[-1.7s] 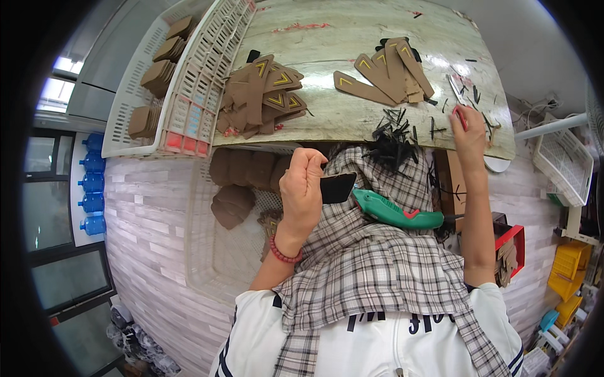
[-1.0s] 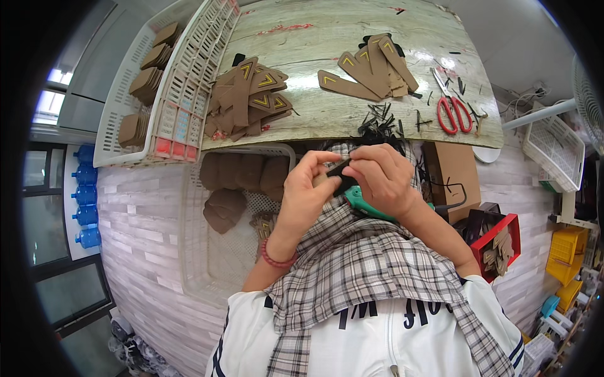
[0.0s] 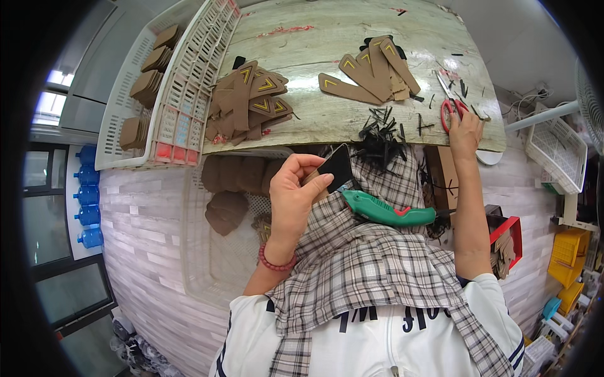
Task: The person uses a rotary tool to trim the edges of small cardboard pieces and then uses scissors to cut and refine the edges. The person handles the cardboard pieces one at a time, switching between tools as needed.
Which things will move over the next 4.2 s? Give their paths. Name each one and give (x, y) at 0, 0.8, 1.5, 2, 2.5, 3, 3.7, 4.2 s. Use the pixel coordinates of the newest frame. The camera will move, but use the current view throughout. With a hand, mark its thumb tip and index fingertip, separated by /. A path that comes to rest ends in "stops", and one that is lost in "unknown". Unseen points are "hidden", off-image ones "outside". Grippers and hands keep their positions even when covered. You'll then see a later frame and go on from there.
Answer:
red-handled scissors: (452, 106) (392, 162) (384, 169) (374, 173) (386, 170) (388, 170) (445, 115) (446, 107)
brown piece with yellow chevron: (332, 171) (323, 164) (322, 167) (315, 168) (321, 164) (300, 179) (303, 182) (303, 183)
left hand: (330, 176)/(323, 163) (321, 170)/(312, 157) (321, 173)/(313, 160) (323, 174)/(306, 153) (327, 178)/(308, 156) (288, 156)/(299, 159) (287, 159)/(292, 157) (294, 164)/(291, 162)
right hand: (453, 112)/(463, 108) (381, 172)/(398, 149) (382, 176)/(397, 160) (366, 193)/(385, 163) (379, 179)/(394, 166) (376, 178)/(394, 174) (444, 118)/(455, 114) (445, 113)/(456, 105)

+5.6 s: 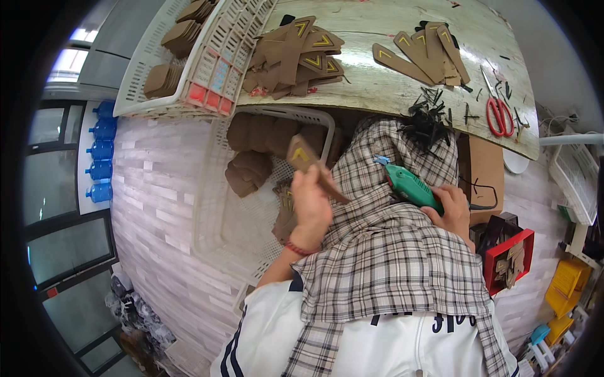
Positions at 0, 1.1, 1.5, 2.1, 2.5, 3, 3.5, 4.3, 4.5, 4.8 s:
green electric cutting tool: (413, 188) (390, 185) (421, 186) (421, 186) (421, 186) (421, 186) (421, 186) (379, 178) (381, 179) (389, 181)
brown piece with yellow chevron: (315, 169) (398, 152) (385, 159) (372, 155) (365, 157) (362, 155) (385, 149) (332, 7) outside outside
tangle of brown trimmings: hidden (453, 192) (453, 192) (453, 192) (453, 190) (435, 217) (441, 224) hidden hidden hidden
left hand: (312, 168)/(316, 166) (387, 156)/(387, 144) (372, 160)/(377, 146) (358, 157)/(359, 140) (351, 153)/(346, 141) (354, 150)/(344, 135) (370, 153)/(370, 135) outside outside (347, 24)/(348, 27)
right hand: (424, 206)/(434, 188) (381, 200)/(387, 179) (441, 202)/(451, 194) (430, 230)/(430, 227) (432, 197)/(432, 195) (406, 248)/(405, 246) (424, 242)/(425, 240) (411, 196)/(416, 175) (403, 205)/(409, 176) (430, 161)/(434, 152)

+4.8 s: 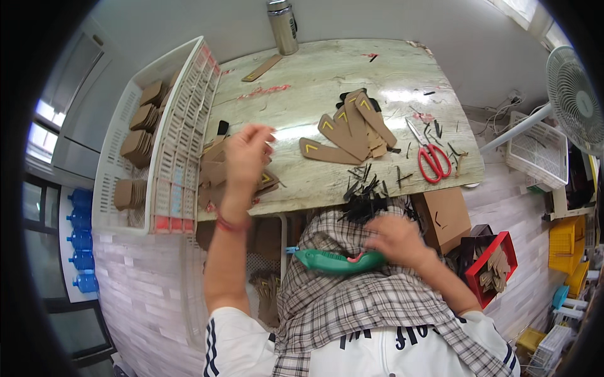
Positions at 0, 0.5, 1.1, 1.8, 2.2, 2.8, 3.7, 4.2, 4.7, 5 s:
green electric cutting tool: (338, 262) (338, 262) (330, 261) (330, 261) (330, 262) (356, 250) (391, 238) (393, 233) stops
brown piece with yellow chevron: (328, 153) (333, 149) (221, 275) (221, 246) (222, 225) (254, 253) (344, 201) (355, 202) (364, 209) (371, 221)
left hand: (273, 132)/(274, 132) (317, 150)/(299, 147) (209, 262)/(208, 255) (263, 228)/(267, 223) (212, 206)/(212, 203) (230, 224)/(241, 223) (329, 197)/(330, 194) (346, 196)/(346, 195) (356, 206)/(355, 203) (360, 212)/(360, 210)
right hand: (373, 236)/(375, 226) (420, 166)/(424, 161) (354, 274)/(345, 253) (354, 273)/(344, 252) (354, 273)/(340, 248) (363, 268)/(369, 244) (398, 256)/(397, 241) (400, 251)/(398, 238) stops

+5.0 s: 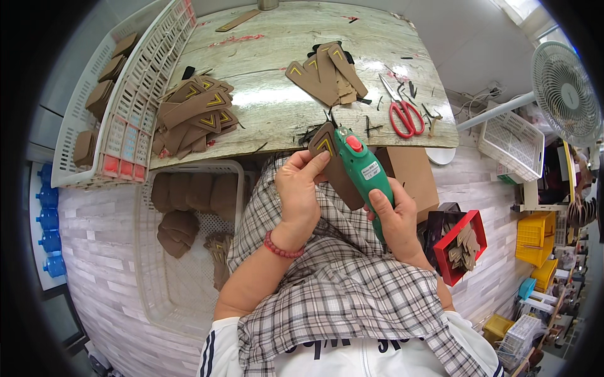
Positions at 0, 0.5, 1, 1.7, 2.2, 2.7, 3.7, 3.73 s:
green electric cutting tool: (363, 172) (361, 174) (361, 174) (357, 175) (352, 185) (347, 189) (372, 175) (372, 177)
brown piece with yellow chevron: (335, 165) (330, 164) (327, 172) (293, 171) (269, 157) (267, 162) (177, 114) (177, 114)
left hand: (324, 152)/(323, 151) (317, 150)/(318, 146) (316, 153)/(318, 150) (291, 149)/(296, 145) (276, 147)/(280, 143) (275, 150)/(278, 149) (268, 74)/(259, 71) (282, 77)/(272, 74)
right hand: (371, 192)/(368, 183) (369, 195)/(367, 186) (370, 194)/(366, 187) (367, 197)/(363, 190) (365, 206)/(362, 198) (361, 209)/(358, 201) (374, 195)/(375, 189) (374, 196)/(376, 189)

